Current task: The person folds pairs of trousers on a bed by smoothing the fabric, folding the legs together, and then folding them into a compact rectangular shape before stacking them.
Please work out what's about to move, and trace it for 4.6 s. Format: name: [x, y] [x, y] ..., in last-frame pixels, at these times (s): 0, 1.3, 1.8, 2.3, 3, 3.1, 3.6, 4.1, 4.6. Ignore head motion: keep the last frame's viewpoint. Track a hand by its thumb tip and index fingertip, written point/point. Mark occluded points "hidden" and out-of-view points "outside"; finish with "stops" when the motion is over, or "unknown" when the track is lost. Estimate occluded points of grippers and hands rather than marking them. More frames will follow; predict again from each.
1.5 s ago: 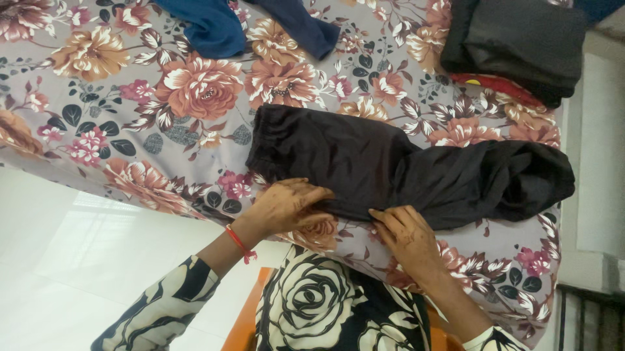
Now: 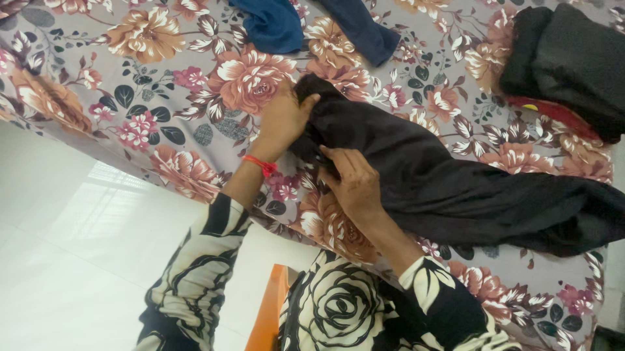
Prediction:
dark grey trousers: [444, 190] [404, 160] [408, 169] [409, 170] [408, 168] [405, 169] [409, 174] stops
left hand: [316, 100]/[289, 89] [383, 191]/[390, 179] [376, 205]/[381, 196] [383, 174]/[390, 165] [373, 171]/[381, 163] [359, 187]/[371, 180] [327, 189]/[332, 183] [327, 189]/[330, 173] [332, 186]/[337, 175]
right hand: [322, 170]/[324, 148] [440, 202]/[440, 190] [448, 222]/[448, 212] [440, 172]/[437, 164] [436, 179]/[438, 171] [430, 200]/[429, 188] [410, 214]/[416, 198] [400, 221]/[400, 209] [402, 205]/[407, 189]

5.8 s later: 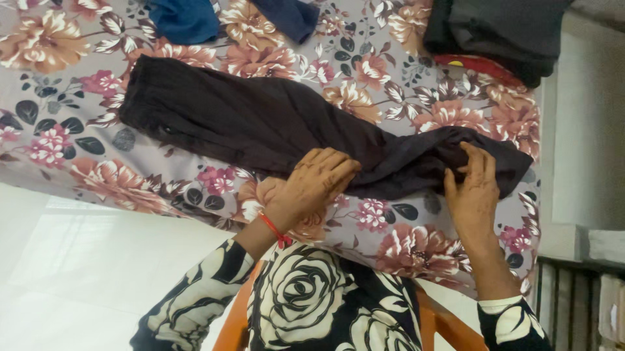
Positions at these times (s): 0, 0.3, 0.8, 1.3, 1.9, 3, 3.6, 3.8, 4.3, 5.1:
left hand: [352, 179]/[355, 167] [390, 179]/[387, 157] [381, 172]/[388, 151] [381, 175]/[391, 154] [362, 171]/[371, 161] [354, 195]/[366, 186] [372, 160]/[376, 154] [390, 134]/[391, 125] [410, 130]/[401, 124] [408, 118]/[404, 106]
right hand: [446, 170]/[462, 143] [471, 160]/[509, 140] [473, 175]/[482, 153] [474, 182]/[470, 172] [415, 191]/[412, 176] [412, 195]/[408, 188] [425, 175]/[425, 165] [409, 187]/[415, 183] [404, 196]/[409, 190] [406, 195]/[409, 189]

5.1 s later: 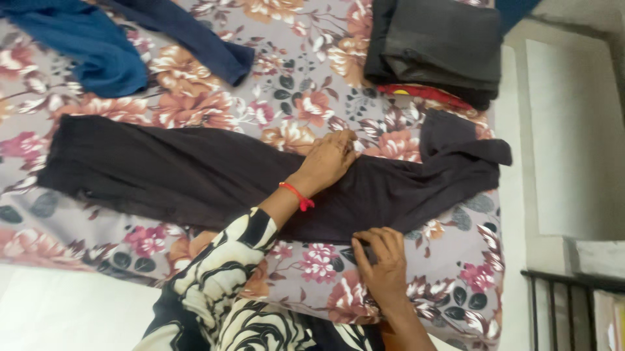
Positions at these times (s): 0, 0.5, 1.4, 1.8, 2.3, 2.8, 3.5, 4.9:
dark grey trousers: [283, 185] [294, 196] [289, 195] [296, 189] [243, 172] [212, 170] [197, 163] [237, 163]
left hand: [357, 155]/[353, 143] [259, 162]/[251, 132] [86, 131]/[58, 128] [110, 128]/[71, 135] outside [207, 148]/[177, 110] [418, 212]/[429, 193] [456, 109]/[462, 97]
right hand: [356, 241]/[359, 234] [322, 168]/[323, 154] [146, 226]/[140, 195] [155, 212]/[149, 193] [30, 211]/[26, 188] [234, 204]/[230, 195] [446, 193]/[478, 184] [459, 188]/[463, 189]

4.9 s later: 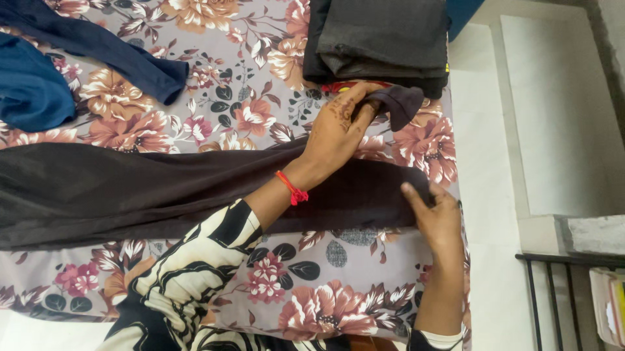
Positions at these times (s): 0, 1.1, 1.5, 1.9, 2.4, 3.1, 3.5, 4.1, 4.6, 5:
dark grey trousers: [137, 195] [124, 201] [125, 205] [140, 198] [143, 204] [146, 199] [151, 202] [158, 201] [162, 197] [153, 199]
left hand: [373, 107]/[377, 92] [389, 189]/[396, 173] [369, 224]/[376, 187] [265, 246]/[273, 223] [192, 242]/[194, 227] [189, 251]/[189, 238] [194, 260]/[193, 245] [229, 183]/[220, 153] [242, 177]/[233, 169] [247, 177]/[239, 151]
right hand: [405, 189]/[413, 188] [430, 174]/[430, 166] [393, 194]/[419, 185] [406, 192]/[441, 182] [260, 234]/[256, 223] [265, 233]/[256, 220] [264, 247]/[265, 233] [276, 182]/[276, 175] [278, 164]/[295, 165] [294, 155]/[298, 148]

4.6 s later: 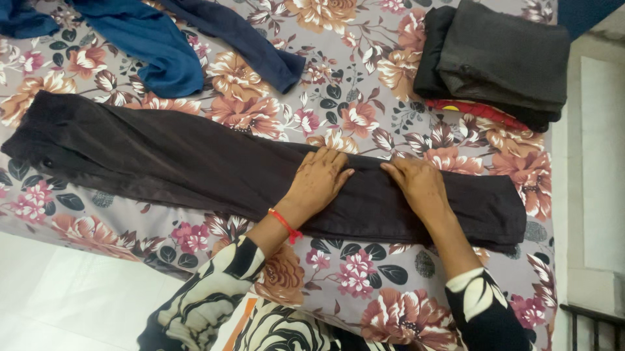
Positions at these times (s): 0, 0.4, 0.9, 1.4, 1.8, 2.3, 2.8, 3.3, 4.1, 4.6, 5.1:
dark grey trousers: [273, 178] [270, 178] [256, 179] [264, 184] [274, 178] [278, 182] [333, 183] [303, 185] [288, 190] stops
left hand: [353, 173]/[344, 164] [357, 174]/[354, 149] [403, 231]/[402, 222] [478, 185]/[470, 169] [508, 195]/[489, 176] [542, 203]/[534, 167] [360, 222]/[360, 207] [266, 225]/[273, 209] [212, 208]/[220, 199] [224, 216]/[222, 204] [223, 214]/[223, 198]
right hand: [383, 167]/[398, 171] [407, 161]/[413, 155] [452, 240]/[459, 234] [515, 222]/[534, 217] [525, 230]/[521, 227] [540, 237]/[552, 219] [447, 228]/[451, 219] [362, 234]/[365, 220] [312, 222]/[313, 215] [310, 234]/[311, 220] [314, 229]/[314, 220]

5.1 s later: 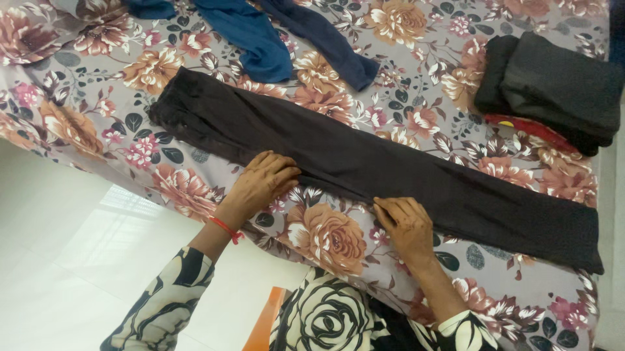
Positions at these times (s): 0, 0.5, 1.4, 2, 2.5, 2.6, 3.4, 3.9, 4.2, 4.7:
dark grey trousers: [358, 167] [358, 173] [360, 182] [362, 179] [358, 180] [356, 180] [356, 179] [346, 173] [333, 161] [339, 159]
left hand: [295, 184]/[297, 171] [293, 193]/[297, 179] [367, 165]/[365, 151] [368, 161]/[367, 142] [378, 171]/[361, 171] [377, 169]/[360, 170] [378, 171]/[363, 171] [376, 170]/[363, 169] [440, 209]/[449, 186] [469, 242]/[482, 214]
right hand: [377, 207]/[378, 199] [373, 222]/[374, 211] [407, 150]/[405, 164] [387, 137]/[390, 141] [383, 135]/[396, 139] [385, 135]/[396, 142] [456, 151]/[463, 161] [499, 158]/[494, 174] [538, 188]/[536, 177] [513, 210]/[540, 189]

